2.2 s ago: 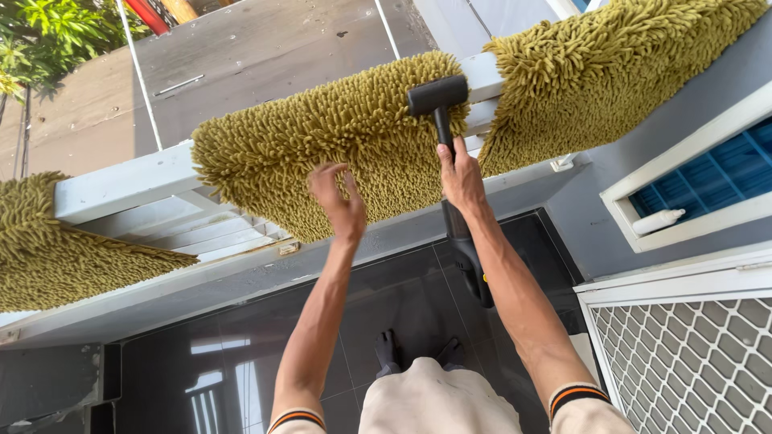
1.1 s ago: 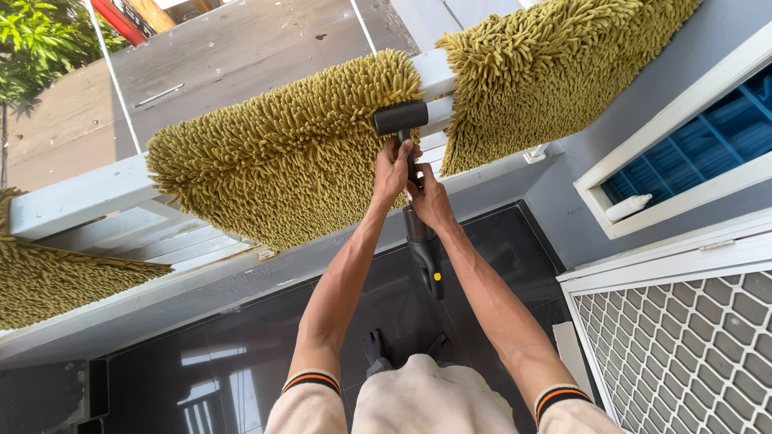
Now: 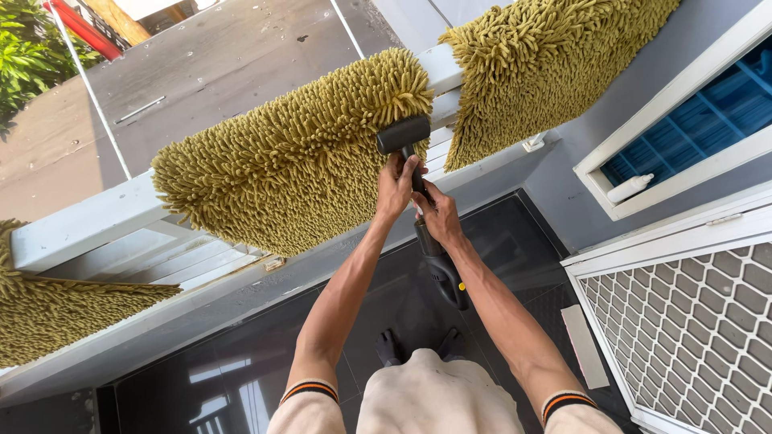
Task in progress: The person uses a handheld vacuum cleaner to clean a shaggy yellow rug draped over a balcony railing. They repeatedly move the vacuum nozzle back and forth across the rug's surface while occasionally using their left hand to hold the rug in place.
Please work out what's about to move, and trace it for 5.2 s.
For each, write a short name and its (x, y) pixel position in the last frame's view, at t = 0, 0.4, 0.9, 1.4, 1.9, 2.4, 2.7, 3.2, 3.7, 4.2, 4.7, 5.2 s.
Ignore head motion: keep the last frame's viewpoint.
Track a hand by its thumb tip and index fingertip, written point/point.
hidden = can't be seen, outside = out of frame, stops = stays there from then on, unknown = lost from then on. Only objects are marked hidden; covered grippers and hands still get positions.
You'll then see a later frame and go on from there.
black handheld vacuum cleaner: (426, 217) (411, 211) (412, 221) (396, 226) (379, 219) (376, 241) (365, 237) (367, 246) (351, 236) (354, 257) (331, 247) (328, 273)
left hand: (414, 155)/(414, 156) (398, 146)/(400, 148) (400, 164)/(401, 164) (380, 168)/(382, 169) (367, 161)/(370, 157) (364, 183)/(367, 185) (353, 183)/(357, 179) (350, 187)/(355, 188) (322, 174)/(329, 174) (325, 197)/(330, 197) (299, 176)/(307, 179) (308, 216)/(313, 208)
right hand: (412, 192)/(410, 183) (399, 187)/(399, 176) (399, 199)/(401, 184) (384, 203)/(382, 195) (371, 196)/(372, 184) (364, 217)/(365, 204) (359, 215)/(361, 198) (357, 221)/(356, 206) (338, 211)/(339, 195) (338, 232)/(338, 220) (316, 217)/(318, 202) (315, 248)/(318, 233)

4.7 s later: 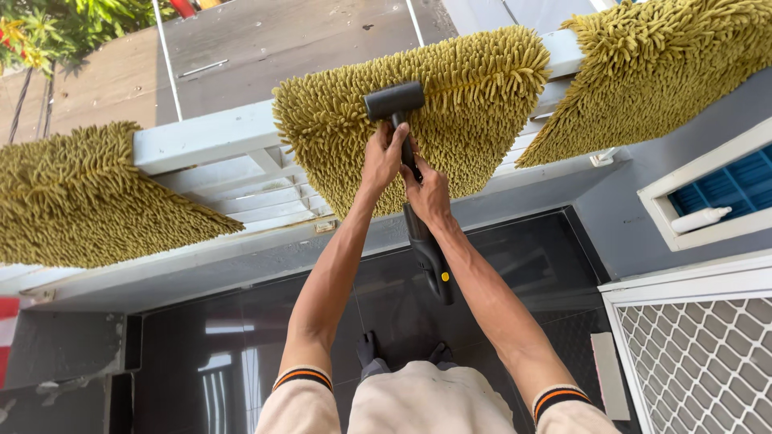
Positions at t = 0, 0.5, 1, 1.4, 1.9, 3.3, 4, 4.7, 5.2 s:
black handheld vacuum cleaner: (414, 199) (403, 225) (380, 205) (389, 221) (371, 215) (335, 215) (333, 234) (312, 232) (325, 248)
left hand: (403, 123)/(405, 130) (398, 166)/(399, 161) (375, 133)/(378, 141) (383, 160)/(386, 164) (361, 147)/(369, 158) (321, 161)/(330, 162) (318, 174)/(329, 183) (302, 161)/(313, 170) (313, 185)/(323, 192)
right hand: (405, 168)/(407, 155) (394, 199)/(398, 186) (375, 176)/(383, 154) (382, 195)/(387, 179) (363, 189)/(368, 178) (335, 196)/(340, 170) (329, 211)/(334, 187) (306, 201)/(315, 173) (321, 224)/(332, 197)

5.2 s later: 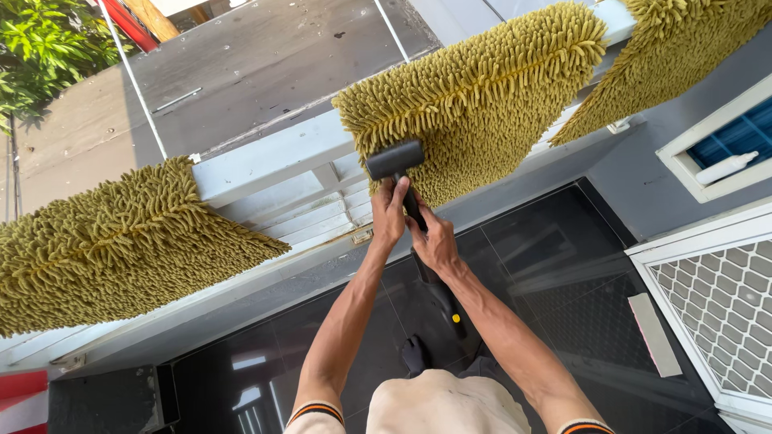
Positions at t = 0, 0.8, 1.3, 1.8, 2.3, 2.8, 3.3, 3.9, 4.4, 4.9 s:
black handheld vacuum cleaner: (422, 240) (428, 241) (428, 231) (448, 216) (457, 219) (475, 189) (488, 186) (496, 195) (516, 158) (536, 164)
left hand: (403, 180)/(408, 187) (410, 179)/(413, 190) (407, 164)/(410, 172) (439, 147)/(437, 153) (446, 153)/(443, 165) (464, 117)/(464, 126) (477, 123)/(470, 123) (483, 131)/(479, 139) (506, 90)/(496, 101) (530, 103)/(516, 105)
right hand: (411, 218)/(418, 190) (418, 217)/(423, 189) (416, 205)/(423, 175) (440, 191)/(449, 160) (448, 194)/(455, 167) (466, 163)/(473, 133) (477, 166)/(483, 136) (485, 169)/(490, 142) (507, 133)/(512, 103) (524, 142)/(526, 117)

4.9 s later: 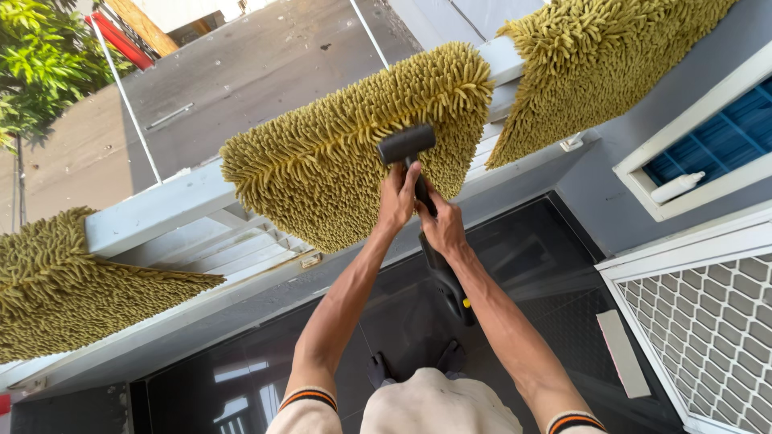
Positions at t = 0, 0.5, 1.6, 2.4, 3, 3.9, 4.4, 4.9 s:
black handheld vacuum cleaner: (432, 227) (447, 217) (484, 181) (491, 189) (474, 149) (481, 165) (473, 161) (468, 194)
left hand: (417, 166)/(415, 162) (432, 150)/(429, 160) (474, 112)/(470, 119) (426, 150)/(427, 151) (251, 164)/(224, 173) (258, 189)/(238, 190) (264, 197)/(240, 197) (295, 194)/(255, 196)
right hand: (420, 202)/(424, 175) (436, 188)/(439, 163) (473, 155)/(474, 131) (473, 168)/(481, 163) (468, 109)/(480, 113) (472, 134)/(482, 127) (462, 129)/(480, 107) (465, 150)/(473, 148)

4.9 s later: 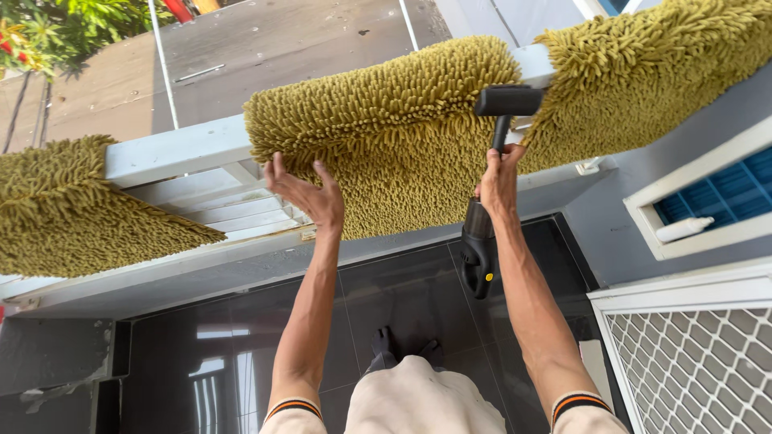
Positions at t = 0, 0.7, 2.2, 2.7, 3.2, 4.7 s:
black handheld vacuum cleaner: (487, 193) (488, 199) (492, 199) (493, 190) (474, 217) (436, 197)
left hand: (316, 159)/(277, 153) (499, 134)/(496, 137) (489, 133)/(488, 141) (492, 126)/(489, 130) (468, 157)/(465, 161) (433, 142)/(433, 149)
right hand: (494, 148)/(501, 148) (482, 171)/(492, 153) (484, 176)/(504, 142) (485, 167)/(506, 134) (466, 197)/(479, 166) (432, 182)/(445, 147)

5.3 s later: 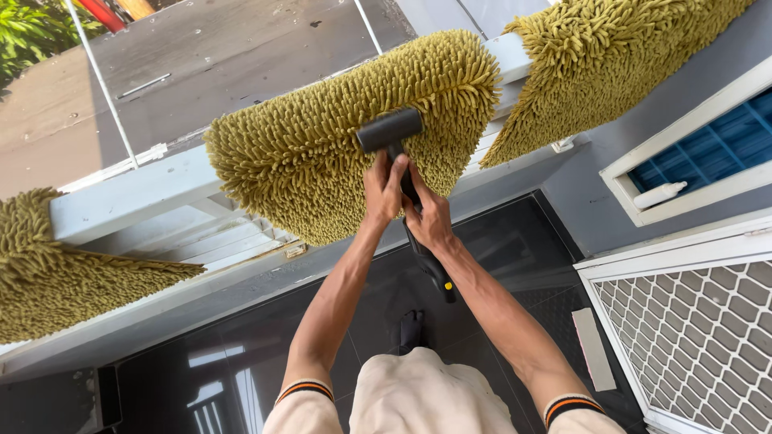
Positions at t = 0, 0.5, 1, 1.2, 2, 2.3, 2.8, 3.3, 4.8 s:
black handheld vacuum cleaner: (415, 211) (399, 237) (380, 219) (371, 221) (354, 235) (352, 249) (341, 244) (328, 268) (280, 262)
left hand: (402, 158)/(401, 156) (379, 176)/(379, 179) (355, 148)/(354, 156) (346, 148)/(350, 155) (330, 165)/(335, 166) (333, 187)/(338, 184) (317, 188)/(325, 173) (310, 208)/(316, 212) (254, 195)/(267, 198)
right hand: (407, 195)/(414, 160) (389, 215)/(393, 181) (366, 194)/(373, 154) (357, 194)/(364, 155) (344, 208)/(351, 168) (345, 224)/(352, 188) (334, 222)/(342, 187) (321, 245)/(327, 210) (276, 240)/(275, 201)

